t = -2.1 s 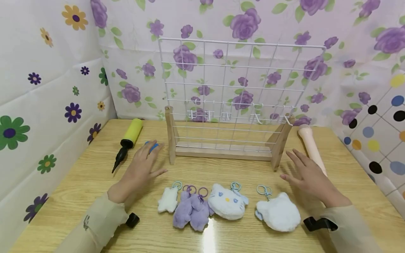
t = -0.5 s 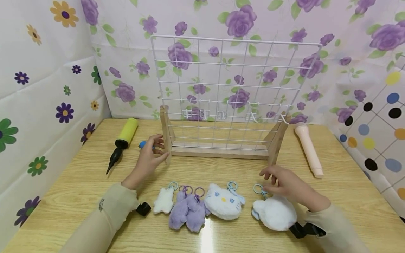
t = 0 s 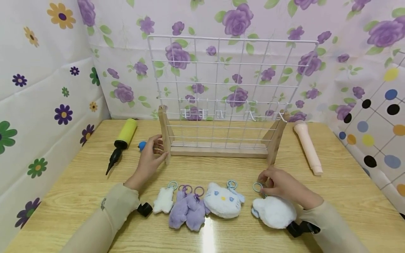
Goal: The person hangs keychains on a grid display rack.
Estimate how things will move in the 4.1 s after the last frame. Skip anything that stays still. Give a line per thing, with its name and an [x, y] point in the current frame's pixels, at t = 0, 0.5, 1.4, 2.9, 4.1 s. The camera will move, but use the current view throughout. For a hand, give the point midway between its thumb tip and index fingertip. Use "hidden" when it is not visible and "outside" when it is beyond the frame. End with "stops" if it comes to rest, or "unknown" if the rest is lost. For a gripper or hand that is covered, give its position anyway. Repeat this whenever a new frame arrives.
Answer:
white plush cat keychain: [275, 212] [275, 212] [275, 212] [276, 213] [266, 178]
right hand: [255, 184] [254, 186] [254, 185] [256, 180] [269, 159]

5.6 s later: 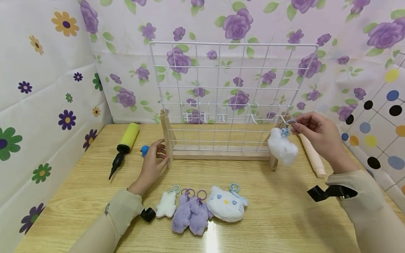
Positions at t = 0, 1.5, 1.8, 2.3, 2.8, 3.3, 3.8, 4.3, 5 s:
right hand: [290, 123] [287, 122] [290, 120] [285, 125] [270, 142] [256, 159] [243, 172] [234, 180] [231, 185]

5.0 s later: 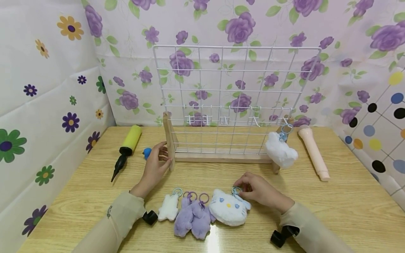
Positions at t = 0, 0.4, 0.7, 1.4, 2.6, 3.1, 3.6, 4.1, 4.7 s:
white plush cat keychain with blue bow: [229, 209] [229, 209] [229, 209] [230, 208] [233, 209] [239, 201] [250, 182] [252, 175] [254, 161]
right hand: [233, 189] [233, 189] [234, 190] [234, 190] [239, 181] [243, 174] [248, 161] [254, 152] [258, 137]

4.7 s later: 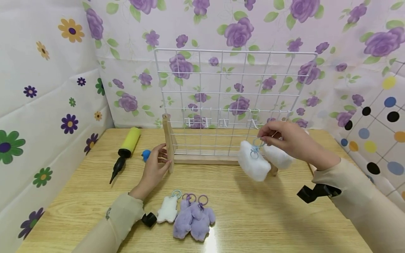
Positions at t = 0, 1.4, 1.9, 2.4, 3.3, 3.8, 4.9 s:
white plush cat keychain with blue bow: [254, 162] [251, 149] stops
right hand: [257, 139] [253, 127] [253, 126] [256, 123] [249, 142] [236, 158] [212, 183]

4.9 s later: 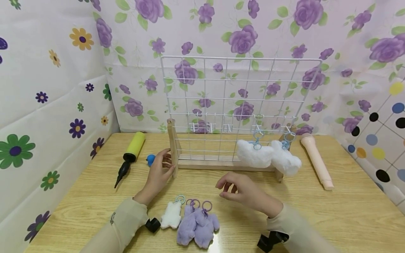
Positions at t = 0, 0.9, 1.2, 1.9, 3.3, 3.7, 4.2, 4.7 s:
purple plush bunny keychain: [205, 229] [205, 229] [205, 229] [205, 229] [205, 228] [206, 220] [212, 212] [213, 198]
right hand: [216, 189] [206, 200] [205, 202] [205, 203] [207, 195] [207, 192] [210, 187] [212, 180]

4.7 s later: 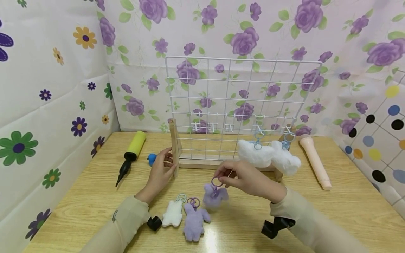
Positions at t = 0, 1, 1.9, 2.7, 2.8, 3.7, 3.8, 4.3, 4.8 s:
purple plush bunny keychain: [215, 197] [218, 173] [226, 154] [228, 150] [228, 150] [226, 147] stops
right hand: [214, 178] [218, 154] [228, 134] [231, 131] [230, 131] [231, 128] [230, 129] [222, 147] [216, 162]

